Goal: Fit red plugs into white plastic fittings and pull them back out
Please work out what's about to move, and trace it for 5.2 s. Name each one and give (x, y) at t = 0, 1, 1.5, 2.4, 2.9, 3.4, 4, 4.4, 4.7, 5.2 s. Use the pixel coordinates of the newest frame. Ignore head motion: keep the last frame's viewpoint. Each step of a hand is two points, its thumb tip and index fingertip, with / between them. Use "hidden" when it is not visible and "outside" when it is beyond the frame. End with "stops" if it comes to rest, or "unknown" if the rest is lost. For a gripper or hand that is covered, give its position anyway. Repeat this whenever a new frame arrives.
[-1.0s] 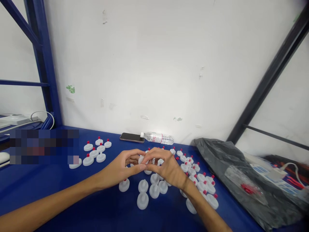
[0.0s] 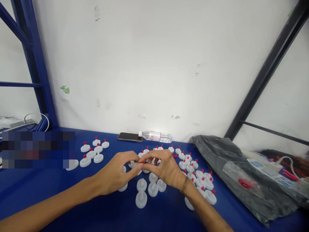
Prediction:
white plastic fitting: (139, 167) (135, 171) (133, 174) stops
white plastic fitting: (141, 185) (141, 185) (142, 175) (140, 163) (141, 160) (140, 160) (140, 163) (139, 164) (144, 166) (143, 179)
white plastic fitting: (141, 199) (141, 199) (141, 199) (141, 199) (141, 199) (141, 199) (141, 199) (141, 199) (141, 199) (147, 203)
small red plug: (143, 162) hidden hidden (134, 169) stops
small red plug: hidden hidden hidden (158, 148) (149, 157) (144, 163) (145, 162) (145, 161) (146, 161) (143, 174)
left hand: (143, 164)/(142, 170) (135, 186)/(146, 182) (138, 179)/(146, 173) (138, 167)/(144, 159) (143, 164)/(146, 155) (145, 161)/(148, 154) (148, 170)/(148, 157) (148, 176)/(148, 164) (140, 172)/(146, 155) (142, 223)/(140, 205)

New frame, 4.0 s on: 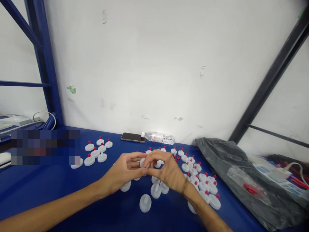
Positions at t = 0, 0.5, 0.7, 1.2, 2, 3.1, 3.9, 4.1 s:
white plastic fitting: (143, 163) (142, 165) (147, 166) (146, 180) stops
white plastic fitting: (145, 203) (145, 203) (145, 203) (150, 204) (150, 201) (145, 169) (145, 163) (145, 162)
small red plug: (148, 162) (149, 162) (149, 161) (147, 175) stops
small red plug: hidden hidden hidden hidden hidden (160, 149) (150, 167) (151, 165)
left hand: (152, 170)/(152, 158) (151, 176)/(152, 165) (143, 172)/(150, 156) (145, 224)/(142, 205) (147, 211)/(151, 197) (143, 175)/(151, 168) (152, 171)/(152, 159) (151, 170)/(152, 159)
right hand: (137, 171)/(143, 172) (136, 175)/(141, 174) (143, 165)/(147, 163) (145, 166)/(149, 168) (171, 159)/(173, 156) (160, 151)/(160, 149) (144, 173)/(147, 168) (145, 173)/(147, 166)

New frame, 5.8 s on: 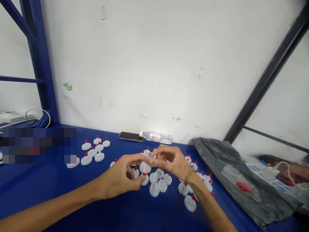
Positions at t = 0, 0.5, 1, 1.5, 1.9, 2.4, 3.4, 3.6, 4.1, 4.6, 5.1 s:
white plastic fitting: (145, 168) (142, 205) (140, 198) (139, 192) stops
white plastic fitting: (154, 189) (154, 189) (154, 189) (154, 189) (153, 195) (151, 196) (143, 168) (142, 170) (143, 167) stops
small red plug: hidden (144, 194) hidden hidden hidden hidden (141, 185) stops
small red plug: hidden hidden hidden hidden hidden (167, 144) (149, 168) (147, 168) (147, 165) (148, 164) hidden
left hand: (146, 181)/(152, 169) (140, 195)/(149, 200) (141, 194)/(161, 183) (142, 195)/(159, 181) (142, 205)/(164, 197) (146, 204)/(164, 195) (139, 173)/(149, 167) (138, 175)/(149, 161) (144, 171)/(148, 158) (143, 171)/(147, 150) (149, 172)/(148, 152)
right hand: (149, 162)/(149, 159) (174, 149)/(172, 151) (169, 155)/(171, 151) (169, 157)/(170, 152) (169, 158)/(171, 154) (169, 146)/(166, 145) (144, 174)/(147, 168) (141, 177)/(143, 171) (140, 170)/(143, 167) (142, 168)/(143, 165) (138, 179)/(141, 175)

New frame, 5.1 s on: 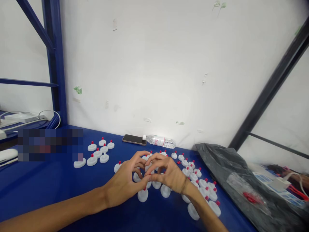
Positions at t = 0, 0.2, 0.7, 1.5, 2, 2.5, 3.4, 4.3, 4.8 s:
white plastic fitting: (166, 191) (166, 191) (166, 191) (166, 191) (166, 191) (166, 191) (166, 191) (162, 202) (159, 213)
left hand: (153, 175)/(151, 155) (151, 177)/(151, 156) (151, 178)/(150, 155) (148, 181)/(150, 157) (146, 182)/(151, 158) (150, 170)/(151, 156) (145, 187)/(155, 186) (156, 218)/(166, 209) (152, 212)/(167, 214)
right hand: (142, 181)/(145, 178) (143, 178)/(145, 178) (143, 176)/(144, 179) (140, 180)/(142, 179) (141, 178)/(142, 176) (147, 165)/(148, 165) (175, 156)/(178, 154) (176, 157)/(178, 155) (175, 152)/(175, 153)

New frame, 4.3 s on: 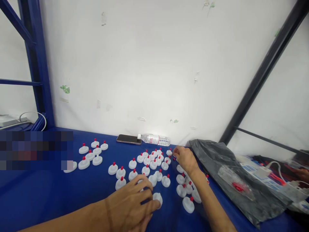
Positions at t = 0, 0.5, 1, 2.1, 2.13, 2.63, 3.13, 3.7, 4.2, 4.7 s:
white plastic fitting: (157, 200) (154, 211) (143, 177) (144, 172) (144, 172) (152, 165) (176, 140) (177, 159) hidden hidden
white plastic fitting: (153, 180) (153, 180) (153, 180) (153, 180) (153, 180) (153, 180) (153, 180) (153, 180) (154, 188) (157, 206)
small red plug: hidden hidden (159, 151) (151, 172) (151, 172) (157, 174) hidden hidden hidden hidden
left hand: (152, 216)/(161, 206) (148, 211)/(163, 212) (141, 179)/(152, 170) (142, 174)/(147, 170) (142, 174)/(147, 170) (140, 178)/(151, 173) (137, 176)/(147, 174) (140, 198)/(155, 187) (145, 208)/(156, 199) (150, 227)/(161, 214)
right hand: (170, 154)/(173, 153) (170, 150)/(170, 151) (158, 155)/(159, 154) (148, 179)/(150, 172) (148, 179)/(151, 173) (155, 187)/(144, 163) (172, 140)/(170, 136) (168, 156)/(171, 160) (172, 153)/(173, 156) (170, 160)/(172, 157)

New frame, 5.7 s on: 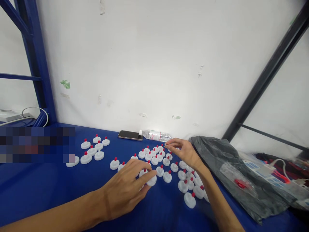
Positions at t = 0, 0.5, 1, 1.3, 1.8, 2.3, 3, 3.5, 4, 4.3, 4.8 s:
white plastic fitting: (151, 179) (143, 164) (143, 165) (145, 167) (152, 160) (155, 162) (155, 178) stops
white plastic fitting: (99, 155) (99, 155) (99, 155) (99, 155) (99, 155) (99, 155) (99, 155) (110, 151) (120, 147) (133, 144) (141, 153)
small red plug: (165, 144) (150, 160) (149, 161) hidden hidden hidden (157, 173) stops
small red plug: hidden hidden hidden hidden hidden hidden hidden hidden (166, 147) (153, 149) (146, 153)
left hand: (145, 181)/(158, 175) (141, 167)/(149, 160) (142, 167)/(148, 159) (145, 168)/(151, 160) (141, 166)/(150, 159) (126, 140)/(132, 142) (109, 132)/(108, 139) unknown
right hand: (165, 146)/(165, 146) (149, 162)/(149, 163) (148, 162)/(148, 164) (148, 170)/(143, 154) (150, 162)/(148, 152) (153, 162)/(155, 166) (172, 159)/(167, 160) unknown

